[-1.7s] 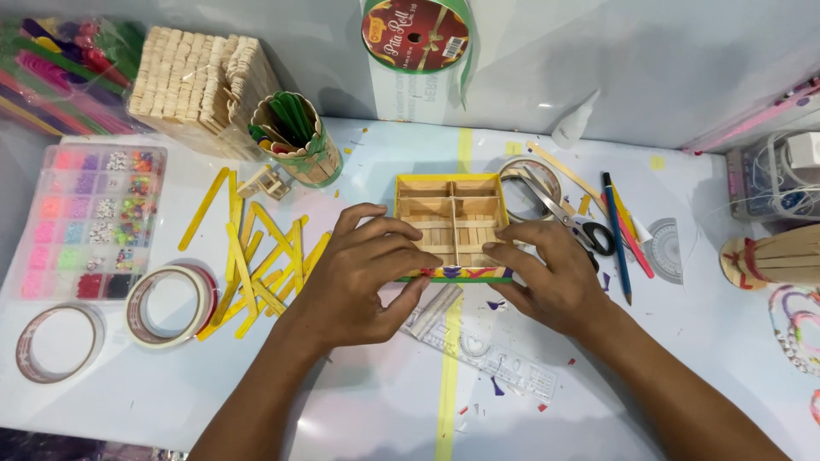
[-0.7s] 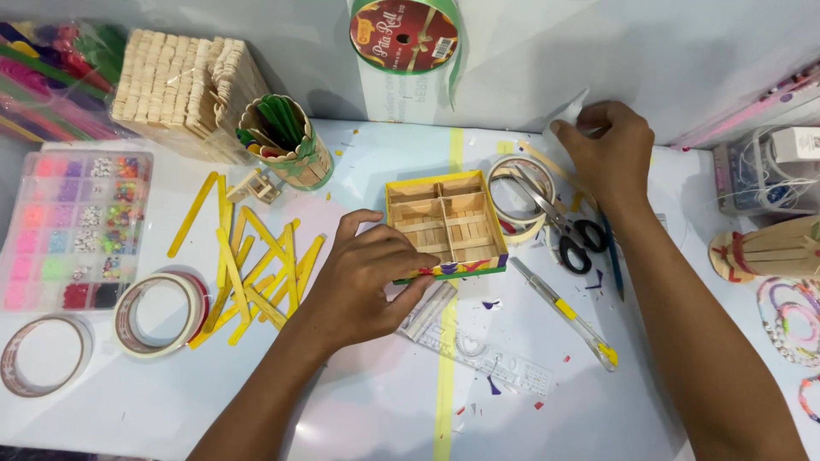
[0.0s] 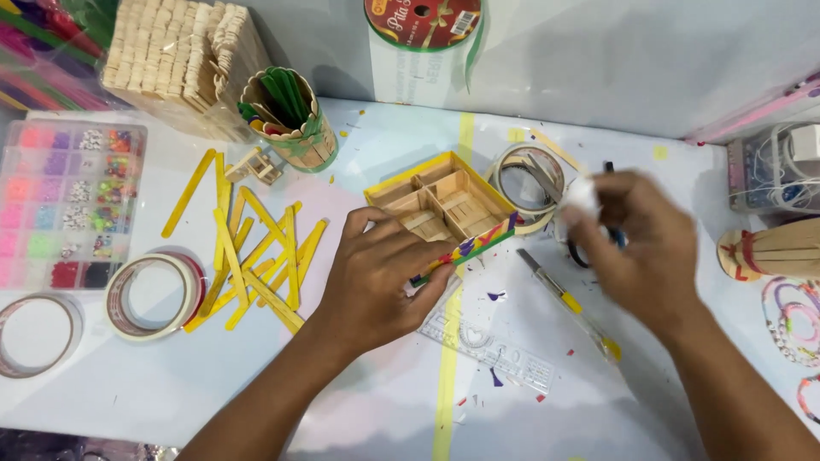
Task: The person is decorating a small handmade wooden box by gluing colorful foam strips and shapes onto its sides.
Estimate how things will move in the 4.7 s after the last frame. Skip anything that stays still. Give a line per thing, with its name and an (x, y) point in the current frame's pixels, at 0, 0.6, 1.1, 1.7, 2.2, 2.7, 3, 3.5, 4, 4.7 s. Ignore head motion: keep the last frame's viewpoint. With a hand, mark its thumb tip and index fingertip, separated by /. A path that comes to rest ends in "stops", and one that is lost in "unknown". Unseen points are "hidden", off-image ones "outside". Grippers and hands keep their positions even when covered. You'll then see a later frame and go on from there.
wooden craft-stick box with compartments: (439, 213) (437, 201) (418, 195) (399, 186) stops
small white glue bottle: (580, 205) (520, 272) (514, 273) (485, 251) (481, 251) stops
left hand: (449, 260)/(452, 250) (449, 261)/(454, 254) (438, 254)/(441, 251) (419, 247)/(417, 239) (425, 246)/(422, 236) (426, 238)/(427, 235) stops
right hand: (571, 212)/(586, 195) (508, 273)/(509, 254) (503, 277)/(502, 256) (475, 255)/(472, 236) (470, 257)/(468, 238) stops

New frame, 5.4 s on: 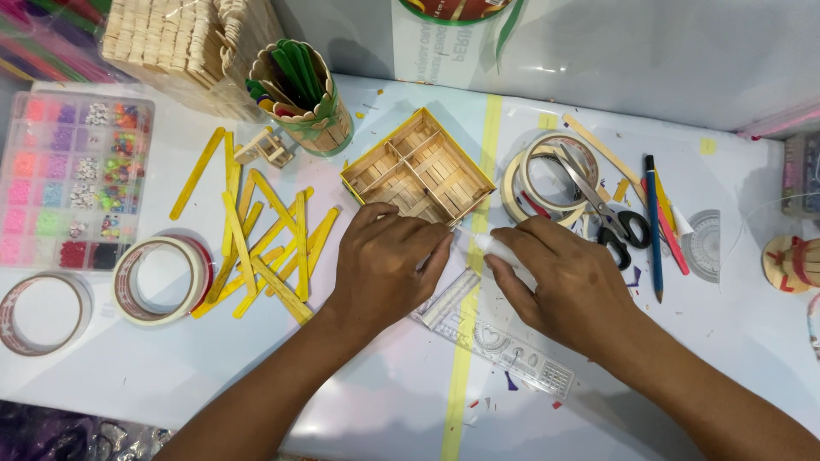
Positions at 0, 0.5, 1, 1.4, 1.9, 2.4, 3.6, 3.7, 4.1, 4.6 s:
small white glue bottle: (502, 251) (502, 251) (501, 250) (502, 250) (531, 250) (537, 252) (602, 90) stops
left hand: (446, 234)/(445, 236) (447, 237)/(446, 237) (447, 237)/(446, 237) (447, 236)/(446, 236) (453, 234)/(445, 222) (452, 229)/(444, 218) (449, 230)/(445, 213) stops
right hand: (490, 257)/(492, 237) (491, 256)/(494, 236) (491, 256)/(492, 236) (492, 254)/(492, 234) (514, 249)/(516, 230) (519, 252)/(522, 229) (594, 93)/(616, 88) (595, 95)/(617, 88) (634, 81)/(674, 65) (463, 215)/(457, 214)

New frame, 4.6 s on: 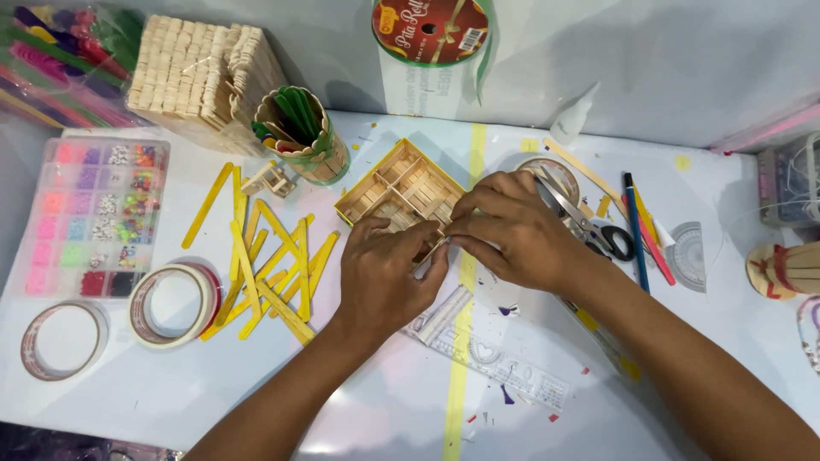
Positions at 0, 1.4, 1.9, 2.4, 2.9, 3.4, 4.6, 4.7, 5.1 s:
wooden craft-stick box with compartments: (406, 200) (406, 199) (411, 206) (412, 212) (413, 210) (413, 214) (408, 221) (415, 217) (437, 206)
left hand: (440, 248)/(438, 228) (432, 255)/(436, 221) (418, 245)/(411, 187) (405, 239)/(389, 176) (406, 241)/(393, 177) (413, 252)/(410, 193) (417, 243)/(409, 193) (407, 241)/(401, 185) (386, 242)/(391, 183)
right hand: (451, 234)/(445, 233) (450, 237)/(447, 231) (441, 235)/(437, 206) (428, 249)/(418, 228) (434, 248)/(422, 228) (448, 240)/(441, 213) (444, 243)/(437, 208) (444, 237)/(442, 200) (465, 225)/(472, 171)

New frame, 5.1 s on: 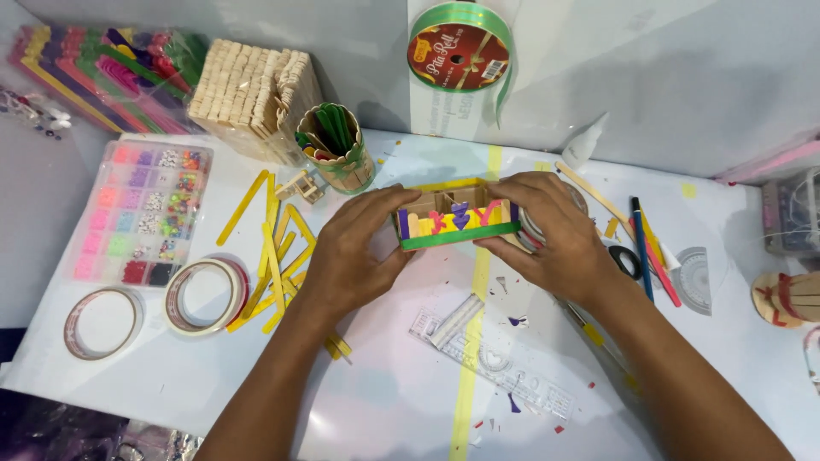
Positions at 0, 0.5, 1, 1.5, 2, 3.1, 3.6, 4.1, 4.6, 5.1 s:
wooden craft-stick box with compartments: (456, 214) (477, 228) (494, 245) (487, 247) (485, 245) (501, 233) (508, 239) (507, 232) (488, 202) (478, 190)
left hand: (408, 245)/(417, 191) (432, 261)/(433, 224) (475, 259)/(482, 237) (485, 268)/(473, 267) (480, 273)/(473, 273) (483, 284)/(484, 279) (485, 292)/(497, 216) (471, 260)/(474, 215) (463, 234)/(446, 215) (454, 223)/(435, 205)
right hand: (480, 234)/(490, 183) (508, 240)/(516, 186) (526, 254)/(536, 211) (527, 261)/(532, 218) (526, 262)/(531, 224) (534, 258)/(553, 237) (531, 258)/(561, 231) (546, 252)/(574, 211) (548, 251)/(562, 209) (537, 250)/(538, 217)

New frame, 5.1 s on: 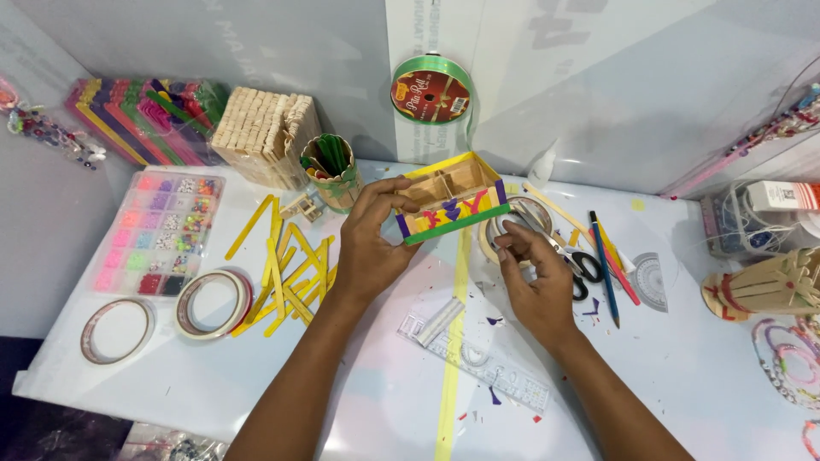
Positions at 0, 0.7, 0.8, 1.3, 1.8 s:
wooden craft-stick box with compartments: (450, 199) (460, 200) (462, 202) (467, 190) (457, 196)
left hand: (432, 228)/(414, 211) (425, 222)/(443, 220) (426, 224)/(448, 221) (425, 221)/(386, 169) (421, 227)/(400, 171)
right hand: (505, 253)/(503, 223) (549, 187)/(505, 186) (518, 200)/(501, 187) (519, 200)/(505, 177) (504, 222)/(498, 185)

